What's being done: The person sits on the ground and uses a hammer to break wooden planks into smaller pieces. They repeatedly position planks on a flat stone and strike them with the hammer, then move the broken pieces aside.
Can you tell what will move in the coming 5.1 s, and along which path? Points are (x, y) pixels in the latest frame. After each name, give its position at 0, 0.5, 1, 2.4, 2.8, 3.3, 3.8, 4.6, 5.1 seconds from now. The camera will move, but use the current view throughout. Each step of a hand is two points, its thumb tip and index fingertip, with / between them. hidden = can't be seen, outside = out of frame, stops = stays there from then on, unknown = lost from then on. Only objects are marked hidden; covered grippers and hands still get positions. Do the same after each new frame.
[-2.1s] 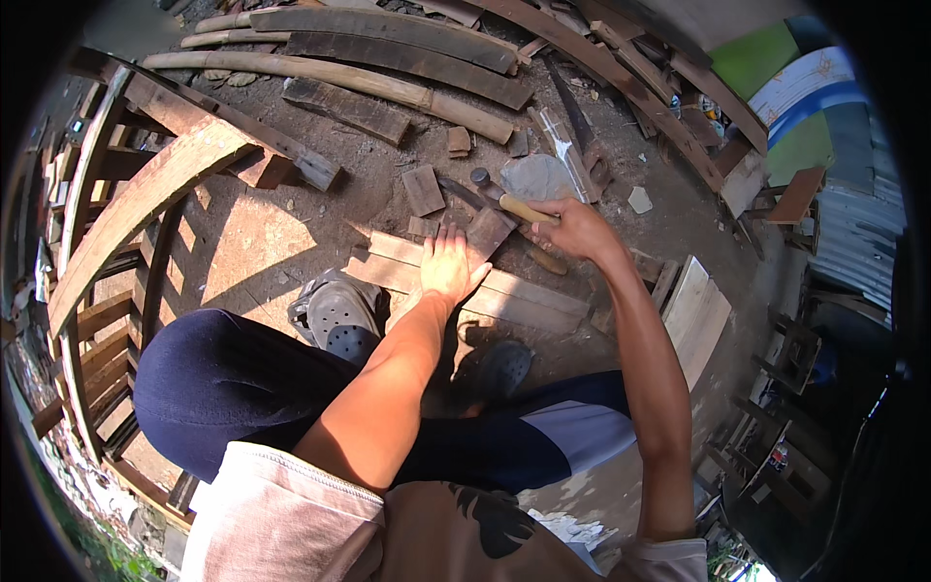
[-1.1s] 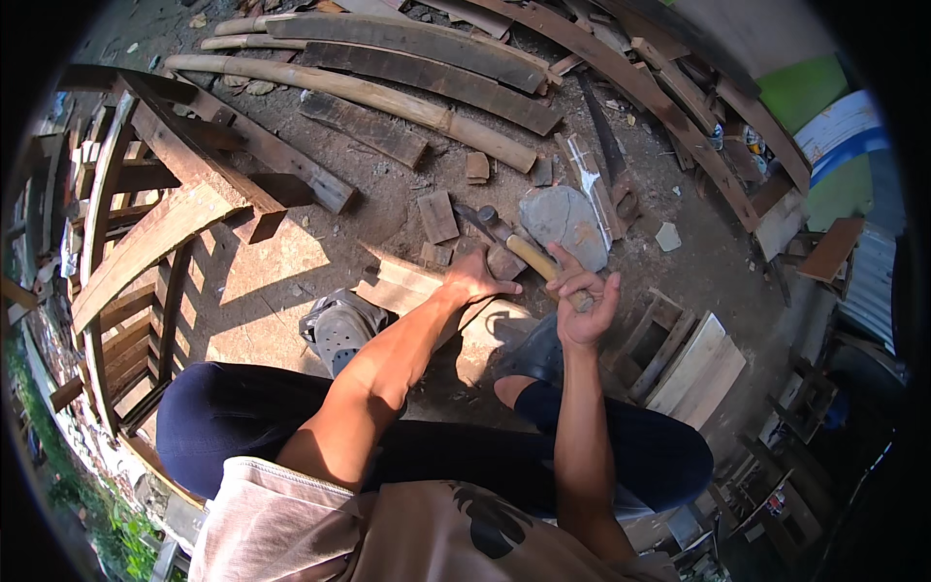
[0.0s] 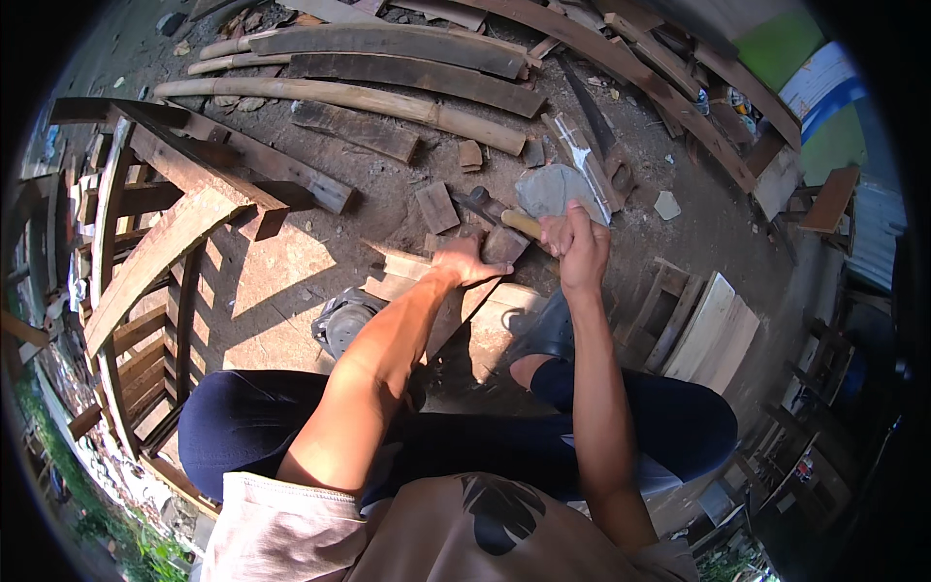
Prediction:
claw hammer with wooden handle: (516, 220) (536, 231) (529, 228) (539, 226) (532, 228) (527, 228) (516, 223) (504, 223) (496, 221)
thick dark wooden beam: (356, 129) (356, 129) (356, 129) (685, 153) (639, 334) (588, 321) (595, 321) (582, 313) (624, 338)
left hand: (507, 269)/(478, 234) (544, 257)/(542, 226) (525, 244)/(530, 221) (538, 254)/(538, 217) (532, 247)/(539, 239) (517, 247)/(533, 240) (512, 247)/(529, 235) (496, 244)/(506, 233) (497, 249)/(505, 238)
right hand: (578, 201)/(571, 248) (575, 203)/(568, 246) (519, 141)/(522, 137) (674, 181)/(660, 180) (616, 339)/(607, 325) (509, 360)/(521, 332) (536, 357)/(540, 333) (515, 343)/(539, 322) (564, 355)/(567, 333)

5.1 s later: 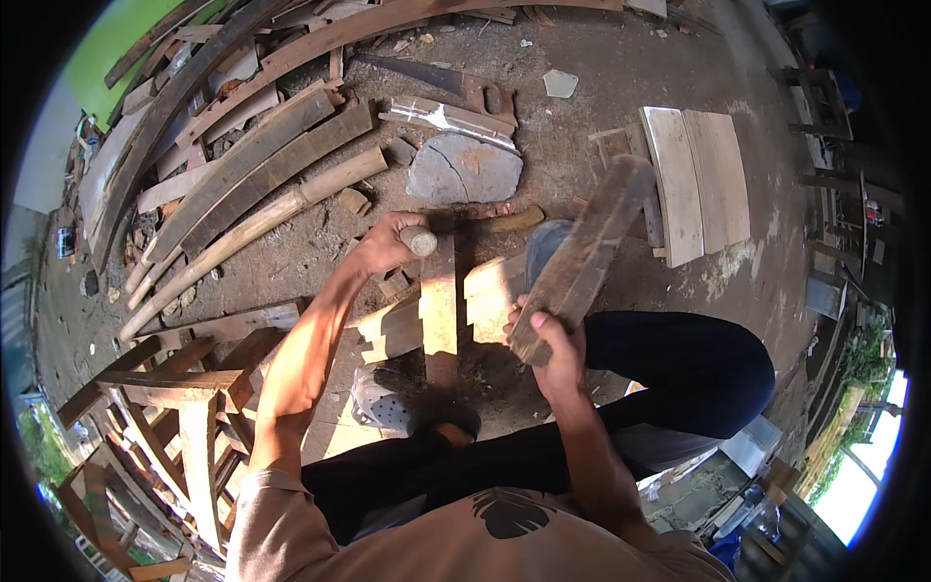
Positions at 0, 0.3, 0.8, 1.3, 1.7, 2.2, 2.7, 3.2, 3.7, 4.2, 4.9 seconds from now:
claw hammer with wooden handle: (412, 237) (413, 236) (408, 236) (413, 235) (420, 233) (431, 224) (431, 224) (426, 224) (434, 217) (429, 214) (420, 223)
thick dark wooden beam: (582, 259) (570, 256) (450, 268) (563, 270) (596, 255) (484, 144) (447, 161) (453, 153) stops
small flat wood offcut: (393, 284) (393, 284) (393, 284) (393, 284) (393, 284) (393, 284) (391, 287) (399, 285) (374, 272) (361, 257) (399, 269)
left hand: (430, 259)/(429, 244) (428, 258)/(429, 242) (431, 254)/(423, 243) (425, 254)/(424, 246) (441, 254)/(438, 236) (369, 206)/(364, 187) (391, 272)/(389, 258) (400, 280)/(398, 279) (400, 269)/(374, 259) (375, 238)/(388, 252) (399, 251)/(402, 262)
right hand: (537, 316)/(534, 288) (525, 322)/(521, 299) (447, 357)/(472, 309) (455, 356)/(472, 309) (533, 297)/(541, 279) (509, 198)/(531, 145) (426, 185)/(449, 165) (446, 239)/(446, 232) (475, 212)/(464, 207) (455, 189)/(442, 198) (365, 190)/(383, 198)

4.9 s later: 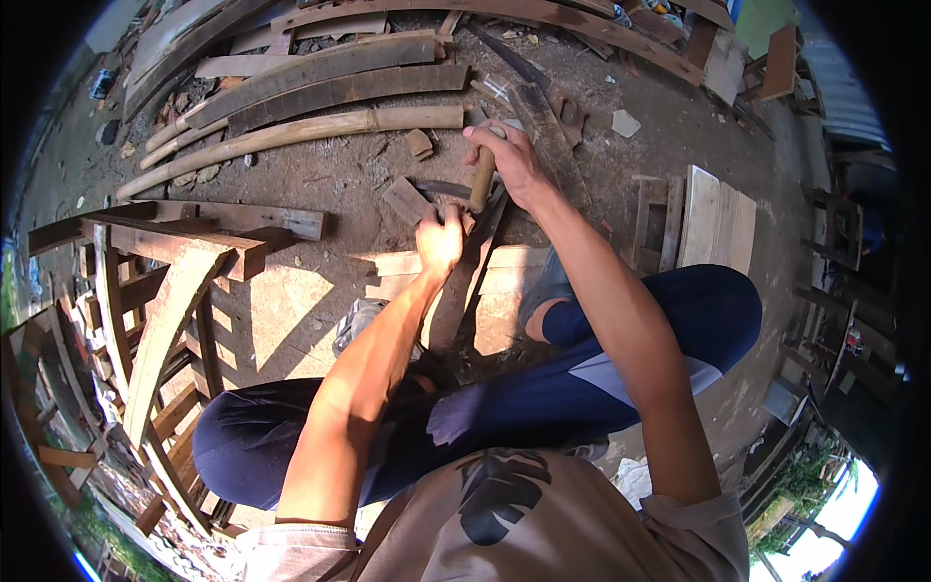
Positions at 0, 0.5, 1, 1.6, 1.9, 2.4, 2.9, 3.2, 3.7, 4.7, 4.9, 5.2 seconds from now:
claw hammer with wooden handle: (480, 183) (492, 217) (510, 188) (513, 179) (511, 179) (500, 182) (497, 178) (492, 181) (498, 189) (505, 169) (519, 171) (514, 171)
narrow reddish-brown plank: (461, 279) (461, 279) (461, 279) (469, 288) (472, 293) (486, 281) (476, 283) (462, 285) (471, 279) stops
thick dark wooden beam: (551, 145) (551, 145) (551, 145) (551, 145) (551, 145) (551, 145) (551, 145) (551, 145) (551, 145) (544, 138) (603, 135) (600, 107)
small flat wood offcut: (449, 212) (463, 215) (436, 199) hidden hidden hidden hidden hidden hidden hidden hidden hidden
left hand: (450, 201)/(442, 214) (461, 206)/(449, 203) (464, 195)/(443, 196) (476, 215)/(467, 224) (481, 229)/(474, 226) (519, 234)/(469, 209) (507, 235)/(469, 194) (510, 246)/(471, 192) (492, 122)/(513, 134) (533, 182)/(519, 191) (539, 187)/(529, 180) (529, 198)/(524, 187)
right hand: (464, 127)/(471, 143) (510, 186)/(507, 206) (528, 111)/(541, 129) (517, 104)/(528, 114) (519, 104)/(532, 116) (512, 103)/(518, 115) (507, 100)/(514, 110) (517, 107)/(522, 117) (520, 109)/(517, 127) (548, 190)/(584, 165) (588, 161)/(606, 166) (605, 180)/(634, 148)

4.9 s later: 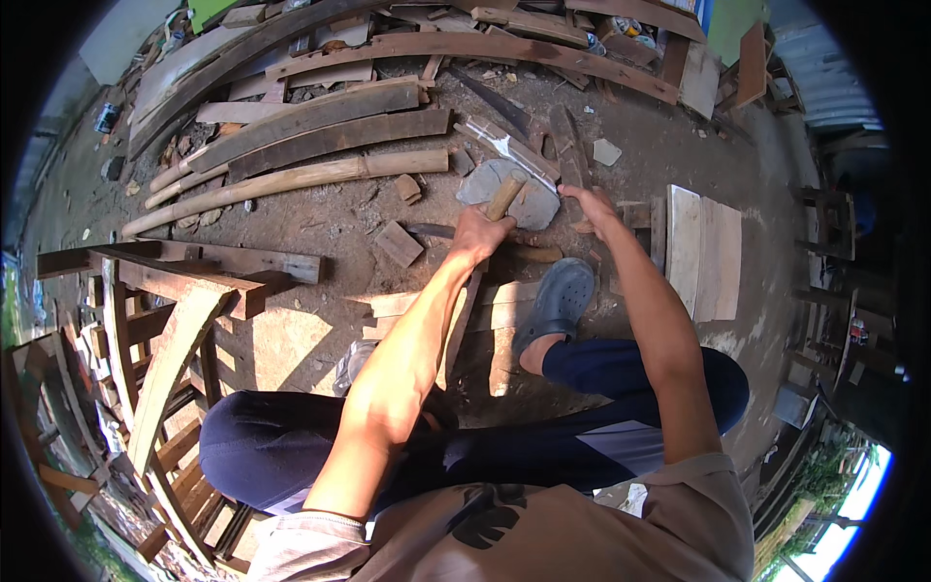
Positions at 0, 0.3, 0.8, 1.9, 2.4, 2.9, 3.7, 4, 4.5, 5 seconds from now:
claw hammer with wooden handle: (496, 208) (491, 209) (485, 216) (465, 228) (462, 230) (474, 238) (493, 245) (498, 225) (498, 242) (490, 245)
thick dark wooden beam: (573, 163) (564, 136) (613, 149) (566, 153) (527, 194) (544, 171) stops
left hand: (513, 222)/(504, 217) (505, 234)/(500, 224) (497, 239)/(485, 235) (484, 251)/(475, 242) (480, 250)/(470, 241) (493, 256)/(482, 247) (480, 230)/(499, 255) (480, 179)/(505, 192) (484, 209)/(499, 217) (486, 227)/(491, 226)
right hand: (561, 191)/(581, 193) (576, 208)/(604, 171) (566, 219)/(597, 191) (575, 252)/(593, 209) (573, 250)/(596, 199) (545, 208)/(574, 190) (516, 183)/(509, 210) (507, 180)/(502, 200) (512, 204)/(510, 223) (504, 205)/(500, 228)

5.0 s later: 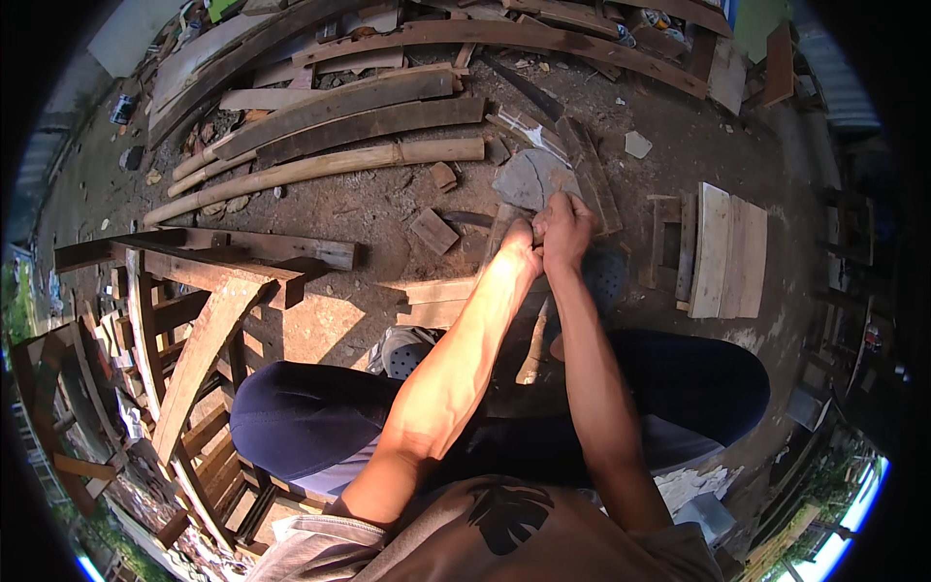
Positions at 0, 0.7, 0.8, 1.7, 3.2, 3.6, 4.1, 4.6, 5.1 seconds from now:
claw hammer with wooden handle: (537, 233) (522, 231) (528, 234) (531, 228) (527, 237) (527, 206) stops
left hand: (531, 214)/(536, 214) (520, 222)/(540, 244) (497, 215)/(507, 242) (523, 200)/(531, 192) (440, 224)/(408, 214) (509, 274)/(487, 232) (471, 233)/(444, 217) (444, 174)/(411, 176) (455, 196)/(439, 177)
right hand: (554, 194)/(549, 217) (544, 181)/(541, 201) (544, 172)/(548, 195) (580, 179)/(576, 171) (532, 246)/(516, 208) (534, 139)/(526, 159) (548, 126)/(535, 155) (553, 145)/(542, 172) (541, 137)/(531, 172)

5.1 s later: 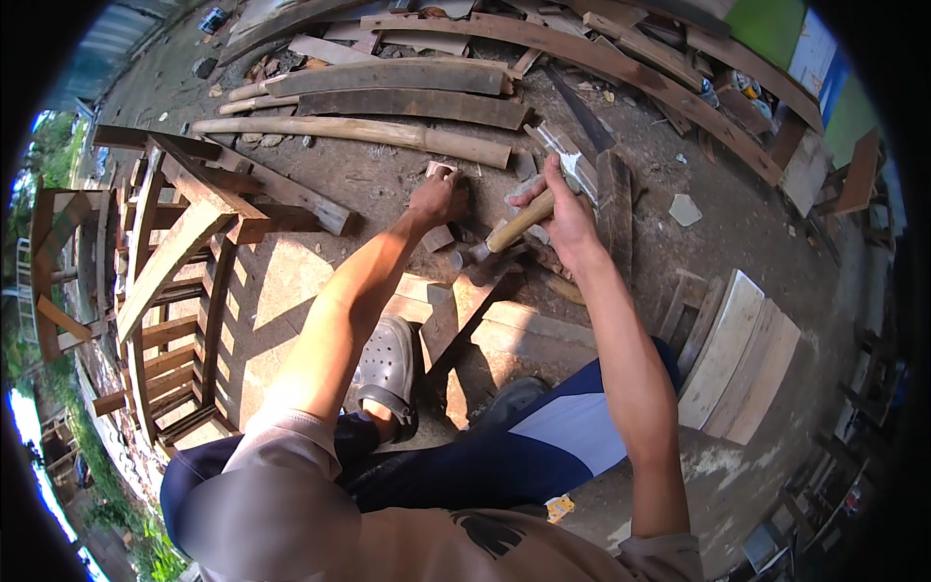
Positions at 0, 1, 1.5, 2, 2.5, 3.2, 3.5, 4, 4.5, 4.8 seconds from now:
claw hammer with wooden handle: (514, 228) (518, 216) (513, 214) (517, 216) (504, 236) (503, 237) (505, 244) (509, 248) (510, 246) (505, 253)
narrow reddish-brown plank: (460, 310) (457, 329) (459, 332) (455, 341) (464, 336) (462, 337) (461, 341) (459, 338) (457, 334) (449, 327)
left hand: (467, 202)/(459, 178) (500, 278)/(469, 252) (472, 276)/(455, 252) (487, 280)/(456, 273) (497, 280)/(467, 253) (490, 284)/(459, 259) (487, 287)/(458, 261) (487, 283)/(464, 258) (482, 284)/(459, 256) (455, 278)/(451, 254)
right hand: (553, 157)/(533, 195) (569, 127)/(541, 157) (567, 122)/(538, 147) (566, 123)/(545, 158) (545, 129)/(528, 169) (549, 130)/(528, 164) (533, 138)/(516, 193) (545, 147)/(528, 185) (547, 140)/(526, 191) (541, 147)/(521, 201)

